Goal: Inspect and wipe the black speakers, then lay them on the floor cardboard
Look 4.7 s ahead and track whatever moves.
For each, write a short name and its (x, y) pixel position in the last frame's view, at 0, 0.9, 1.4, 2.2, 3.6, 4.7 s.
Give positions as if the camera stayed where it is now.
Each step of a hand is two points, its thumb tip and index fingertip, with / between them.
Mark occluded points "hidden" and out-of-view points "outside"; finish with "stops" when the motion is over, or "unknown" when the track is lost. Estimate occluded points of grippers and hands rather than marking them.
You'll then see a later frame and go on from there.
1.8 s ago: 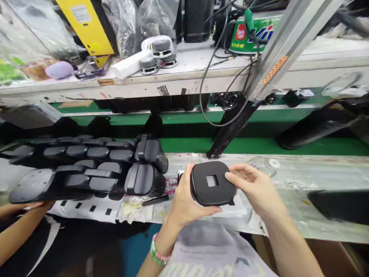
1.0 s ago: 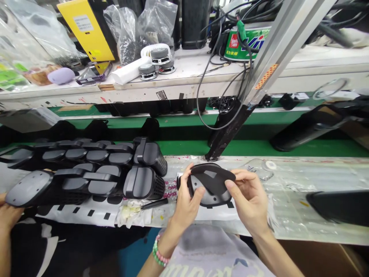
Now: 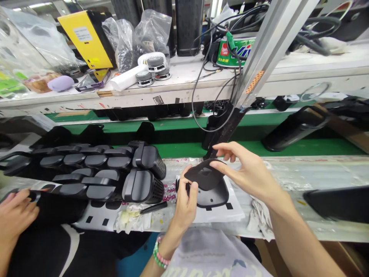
black pad with square cutout: (205, 173) (214, 184) (210, 185) (210, 186) (209, 186) (213, 185)
left hand: (193, 183)/(195, 185) (216, 212)/(190, 167) (217, 212)/(190, 166) (216, 212)/(189, 166) (217, 214)/(188, 167) (205, 196)/(196, 169)
right hand: (212, 163)/(213, 151) (226, 171)/(230, 175) (220, 172)/(225, 175) (220, 172)/(225, 176) (218, 172)/(223, 178) (225, 168)/(239, 157)

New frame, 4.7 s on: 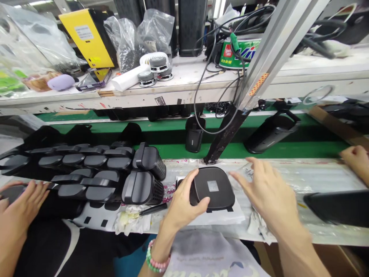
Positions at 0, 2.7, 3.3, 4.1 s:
black speaker with handle: (212, 192) (220, 180) (215, 177) (226, 185)
left hand: (205, 198)/(196, 171) (145, 183)/(147, 162) (152, 173)/(156, 162) (165, 217)/(161, 158)
right hand: (225, 171)/(239, 160) (329, 175)/(309, 157) (327, 167)/(314, 160) (273, 184)/(275, 161)

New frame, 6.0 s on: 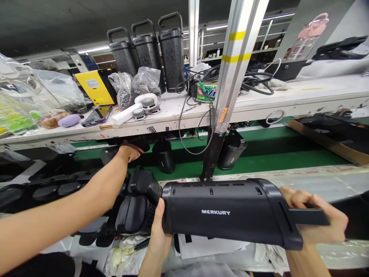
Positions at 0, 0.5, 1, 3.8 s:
black speaker with handle: (228, 212) (215, 214) (205, 209) (234, 227)
left hand: (162, 200)/(172, 195) (155, 203)/(161, 195) (134, 232)/(146, 201) (173, 232)/(174, 188)
right hand: (314, 194)/(307, 215) (313, 204)/(307, 226) (276, 218)/(257, 174) unknown

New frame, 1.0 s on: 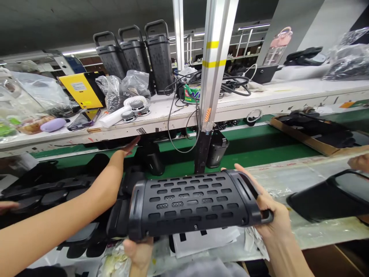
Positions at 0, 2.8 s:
black speaker with handle: (193, 203) (218, 216)
left hand: (124, 232)/(137, 202) (163, 227)/(164, 187)

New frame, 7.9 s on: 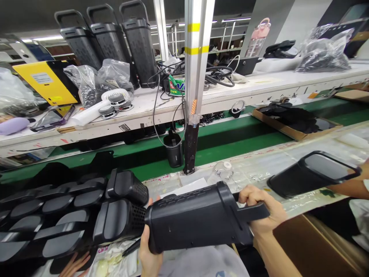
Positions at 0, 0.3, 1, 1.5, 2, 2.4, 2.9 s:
black speaker with handle: (195, 219) (197, 216) (198, 211) (200, 208) (182, 201) (180, 204) (196, 209)
left hand: (144, 220)/(146, 204) (145, 213)/(150, 200) (156, 210)/(161, 201) (149, 203)/(161, 196) (130, 219)/(139, 201) (122, 223)/(127, 198) (149, 200)/(163, 196)
right hand: (249, 195)/(250, 211) (260, 200)/(255, 215) (233, 179)/(238, 188) (277, 197)/(263, 211) (232, 164)/(221, 160) (237, 166)/(223, 158) (249, 204)/(235, 182)

